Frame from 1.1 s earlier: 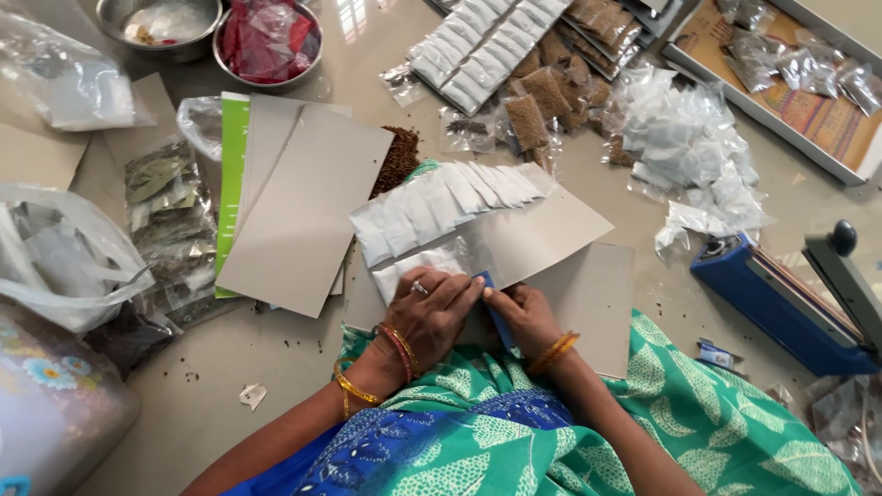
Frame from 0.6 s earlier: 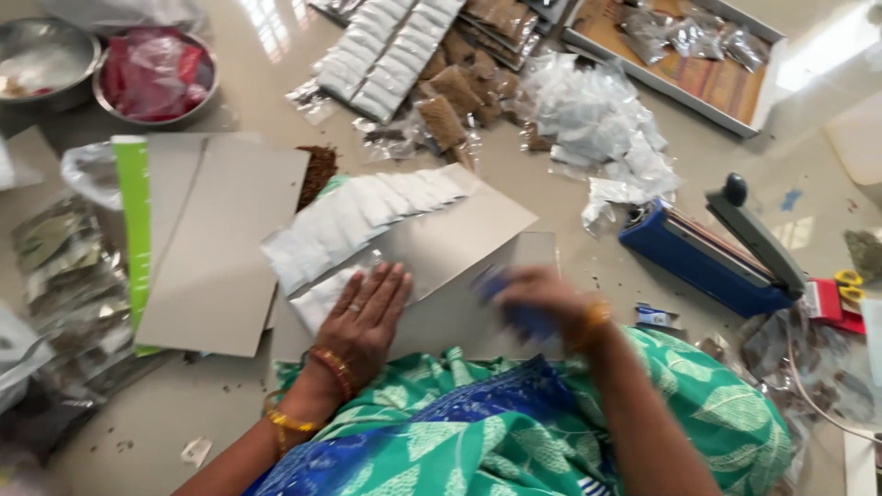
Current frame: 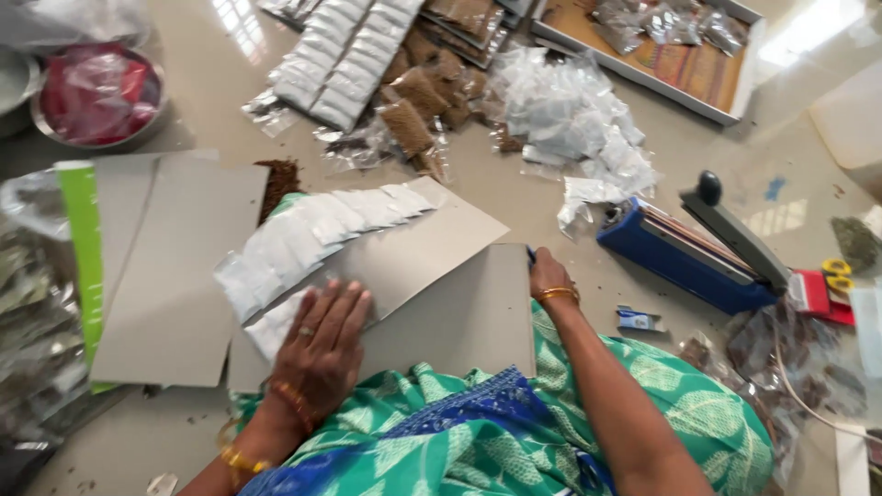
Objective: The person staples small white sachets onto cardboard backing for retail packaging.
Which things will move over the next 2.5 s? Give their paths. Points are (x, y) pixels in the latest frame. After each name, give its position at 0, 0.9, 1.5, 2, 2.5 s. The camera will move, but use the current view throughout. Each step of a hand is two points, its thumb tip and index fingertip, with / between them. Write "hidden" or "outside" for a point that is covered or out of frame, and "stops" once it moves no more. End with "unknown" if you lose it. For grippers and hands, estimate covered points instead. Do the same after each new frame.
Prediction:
small blue stapler: (532, 262) (599, 247) (608, 212) (566, 229) (472, 226)
small white sachet: hidden (560, 253) (560, 253) (549, 237) (404, 260)
left hand: (351, 337)/(362, 294) (353, 340)/(366, 305) (353, 346)/(355, 316) stops
right hand: (521, 267)/(538, 263) (584, 254)/(602, 250) (577, 205)/(585, 215) (545, 237)/(579, 238) (443, 248)/(456, 228)

